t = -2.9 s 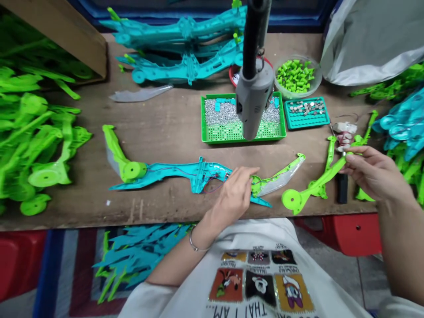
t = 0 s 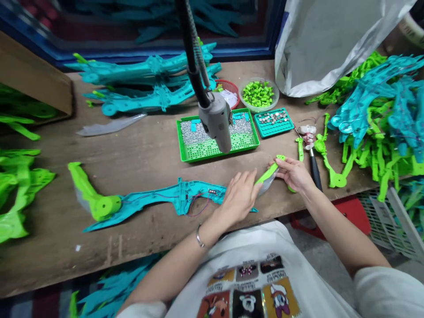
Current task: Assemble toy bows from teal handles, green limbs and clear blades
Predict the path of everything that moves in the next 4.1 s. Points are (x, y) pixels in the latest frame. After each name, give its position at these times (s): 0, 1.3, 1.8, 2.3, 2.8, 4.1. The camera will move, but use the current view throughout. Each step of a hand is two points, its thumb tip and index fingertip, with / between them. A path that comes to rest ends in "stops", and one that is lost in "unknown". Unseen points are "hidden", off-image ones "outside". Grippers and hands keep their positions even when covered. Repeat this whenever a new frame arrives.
teal toy bow assembly: (182, 195) (175, 191) (186, 202) (181, 202) (159, 188) (160, 192)
green limb cover: (266, 175) (257, 178) (255, 177) (248, 176) (237, 182) (228, 179)
grey hanging electric screwdriver: (217, 121) (217, 121) (217, 121) (217, 121) (217, 121) (227, 117)
left hand: (262, 185)/(259, 172) (240, 199)/(242, 188) (234, 191)/(241, 187) (227, 192)/(234, 187) (215, 193)/(225, 190) (227, 210)/(216, 183)
right hand: (275, 160)/(277, 160) (277, 150)/(274, 151) (264, 167)/(262, 164) (237, 188)/(239, 185) (256, 157)/(258, 158) (207, 124)/(215, 121)

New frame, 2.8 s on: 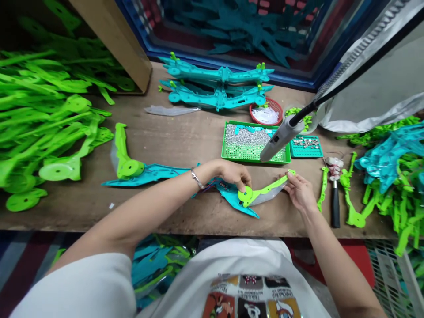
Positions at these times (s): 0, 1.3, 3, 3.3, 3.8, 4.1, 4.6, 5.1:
green limb cover: (264, 190) (257, 184) (259, 184) (258, 183) (259, 183) (260, 183) stops
grey hanging electric screwdriver: (282, 136) (285, 132) (296, 137) (292, 134) (285, 132) (282, 131) (277, 127) (287, 157)
left hand: (244, 193)/(250, 193) (250, 213)/(246, 184) (250, 210)/(245, 185) (253, 212)/(247, 188) (261, 210)/(253, 183) (259, 196)/(258, 181) stops
right hand: (288, 172)/(286, 174) (263, 133)/(268, 132) (275, 141)/(276, 138) (271, 139)/(277, 134) (264, 139)/(269, 137) (263, 139)/(267, 136) (262, 137)/(268, 133) (274, 170)/(278, 163)

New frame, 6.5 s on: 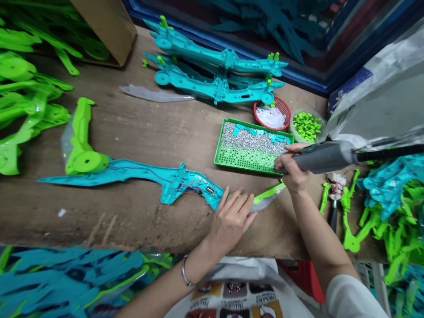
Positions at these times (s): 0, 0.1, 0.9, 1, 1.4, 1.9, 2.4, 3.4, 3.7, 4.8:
teal toy bow assembly: (174, 183) (175, 182) (174, 183) (176, 182) (167, 181) (194, 195) (233, 214) (241, 213) (242, 210) (240, 207)
green limb cover: (262, 196) (263, 196) (263, 196) (264, 196) (256, 204) (277, 205) (306, 206) (311, 210) stops
grey hanging electric screwdriver: (321, 158) (364, 172) (334, 177) (336, 171) (310, 167) (299, 152) stops
left hand: (253, 211)/(256, 197) (254, 211)/(256, 197) (254, 212)/(256, 197) (256, 213)/(256, 198) (185, 212)/(184, 190) (185, 213)/(196, 190) (205, 225)/(216, 207) (255, 205)/(260, 204) (253, 205)/(254, 203) (242, 212)/(246, 208)
right hand: (286, 155)/(292, 149) (306, 162)/(314, 156) (297, 175)/(302, 173) (298, 175)/(302, 168) (281, 171)/(294, 151) (251, 225)/(252, 217) (289, 225)/(290, 219) (256, 221)/(251, 213) (254, 224)/(250, 215) (250, 193)/(255, 181)

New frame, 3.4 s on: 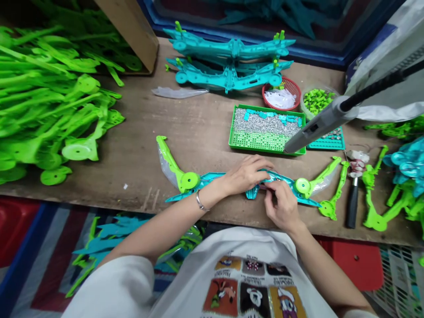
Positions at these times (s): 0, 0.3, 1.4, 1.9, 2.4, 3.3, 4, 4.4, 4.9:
left hand: (267, 179)/(271, 179) (265, 180)/(266, 180) (255, 185)/(259, 182) (260, 181)/(258, 177) (256, 175)/(258, 163) (259, 175)/(259, 150) (263, 180)/(264, 162) (260, 180)/(262, 180) (257, 184)/(263, 180)
right hand: (269, 194)/(263, 185) (268, 197)/(262, 187) (261, 169)/(266, 159) (263, 174)/(263, 164) (270, 172)/(263, 171) (261, 182)/(256, 171) (267, 176)/(259, 170) (272, 173)/(260, 173) (272, 173)/(266, 174)

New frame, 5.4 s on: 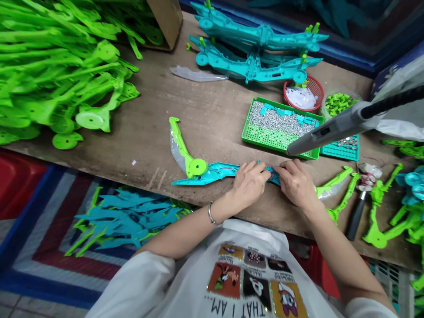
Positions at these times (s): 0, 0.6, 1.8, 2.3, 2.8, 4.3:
left hand: (268, 176)/(265, 179) (267, 176)/(265, 179) (263, 198)/(269, 176) (263, 198)/(269, 176) (268, 194)/(269, 177) (261, 184)/(270, 177)
right hand: (280, 173)/(273, 170) (281, 172)/(274, 170) (273, 171)/(271, 171) (282, 174)/(271, 166) (276, 181)/(270, 179) (280, 184)/(267, 176)

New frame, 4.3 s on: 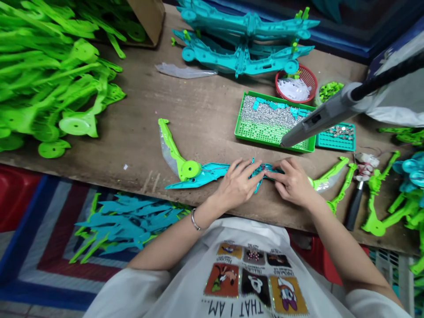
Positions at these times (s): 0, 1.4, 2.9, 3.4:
left hand: (257, 181)/(266, 173) (258, 189)/(266, 177) (264, 199)/(268, 185) (263, 195)/(269, 183)
right hand: (276, 180)/(263, 173) (334, 188)/(336, 182) outside/(299, 10) unknown

